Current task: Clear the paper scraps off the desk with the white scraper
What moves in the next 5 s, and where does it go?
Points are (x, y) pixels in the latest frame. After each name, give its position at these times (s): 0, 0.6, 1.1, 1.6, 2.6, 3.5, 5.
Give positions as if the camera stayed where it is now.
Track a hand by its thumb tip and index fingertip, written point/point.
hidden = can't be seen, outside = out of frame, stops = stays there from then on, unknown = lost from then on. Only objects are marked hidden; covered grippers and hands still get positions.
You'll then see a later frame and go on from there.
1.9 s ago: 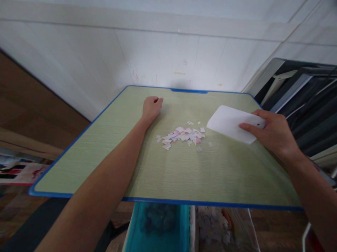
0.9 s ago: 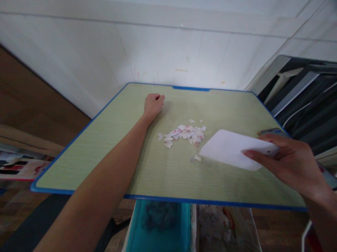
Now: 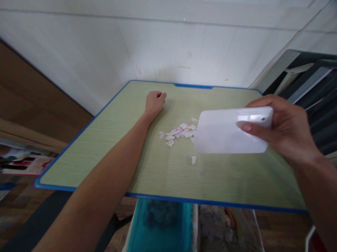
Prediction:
white plastic scraper: (232, 131) (227, 139) (229, 137) (236, 137) (233, 131) (219, 133) (187, 160)
right hand: (236, 126)/(244, 117) (229, 132)/(237, 126) (231, 131)/(239, 125) (237, 133)/(243, 127) (237, 127)/(243, 121) (223, 132)/(228, 128) (197, 156)/(200, 155)

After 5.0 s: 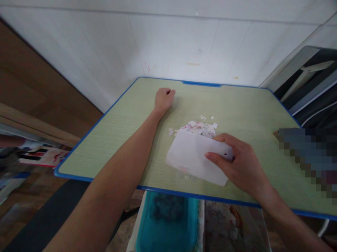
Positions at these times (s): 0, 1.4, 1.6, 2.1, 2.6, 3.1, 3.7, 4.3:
white plastic scraper: (197, 157) (231, 114) (237, 106) (253, 110) (250, 113) (255, 113) (243, 112) (243, 113)
right hand: (207, 153)/(210, 151) (234, 112)/(247, 95) (242, 105)/(253, 104) (256, 108)/(262, 109) (254, 108)/(256, 111) (258, 108)/(263, 108) (248, 105)/(251, 108) (246, 107)/(250, 110)

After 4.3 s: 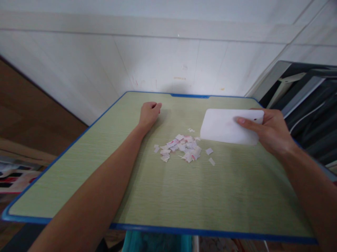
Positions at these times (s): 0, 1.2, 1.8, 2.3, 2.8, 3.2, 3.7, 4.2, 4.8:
white plastic scraper: (231, 126) (228, 128) (233, 130) (233, 131) (234, 129) (247, 136) (239, 143) (228, 122) (221, 124)
small cluster of paper scraps: (210, 155) (210, 155) (210, 155) (210, 155) (210, 155) (215, 166) (218, 172) stops
right hand: (232, 120)/(237, 122) (231, 121)/(235, 124) (233, 121)/(237, 121) (233, 122)/(237, 123) (236, 122)/(239, 120) (247, 128)/(250, 127) (243, 135)/(246, 135) (231, 117)/(234, 120) (222, 122)/(225, 124)

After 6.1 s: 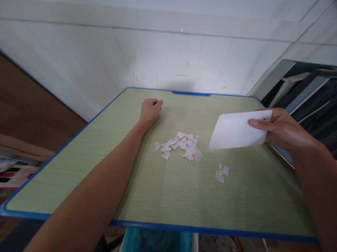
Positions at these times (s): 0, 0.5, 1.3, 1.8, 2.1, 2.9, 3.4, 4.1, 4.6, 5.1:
white plastic scraper: (240, 130) (238, 147) (240, 136) (237, 140) (241, 146) (227, 130) (233, 149) (235, 149) (234, 142) (240, 143)
small cluster of paper scraps: (222, 173) (225, 178) (224, 178) (224, 178) (224, 178) (224, 178) (224, 178) (220, 181) stops
right hand: (245, 124)/(246, 124) (240, 139)/(237, 138) (244, 131)/(245, 127) (242, 137)/(244, 135) (245, 141)/(243, 141) (232, 128)/(233, 126) (238, 140)/(239, 139) (240, 144)/(243, 143) (241, 140)/(243, 138) (243, 136)/(246, 135)

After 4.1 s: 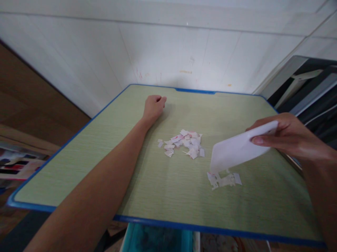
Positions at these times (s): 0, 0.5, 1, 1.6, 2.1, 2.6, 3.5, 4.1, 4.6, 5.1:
white plastic scraper: (241, 148) (240, 141) (247, 142) (239, 137) (237, 128) (232, 141) (234, 136) (230, 149) (229, 137) (223, 138)
right hand: (247, 143)/(250, 143) (248, 139)/(250, 137) (250, 135)/(253, 134) (244, 134)/(244, 130) (241, 122)/(241, 120) (238, 134)/(236, 133) (237, 128)/(238, 128) (236, 144)/(238, 142) (233, 131)/(232, 130) (228, 134)/(228, 133)

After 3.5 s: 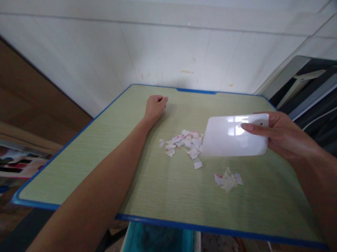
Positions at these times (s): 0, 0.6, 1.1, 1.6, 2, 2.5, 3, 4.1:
white plastic scraper: (235, 136) (232, 149) (230, 137) (225, 138) (238, 131) (238, 130) (227, 139) (232, 143)
right hand: (239, 128)/(239, 128) (237, 145)/(239, 142) (235, 131)/(233, 131) (230, 134)/(229, 133) (242, 125)/(243, 124) (241, 125)/(241, 124) (233, 136)/(231, 135) (240, 138)/(237, 139)

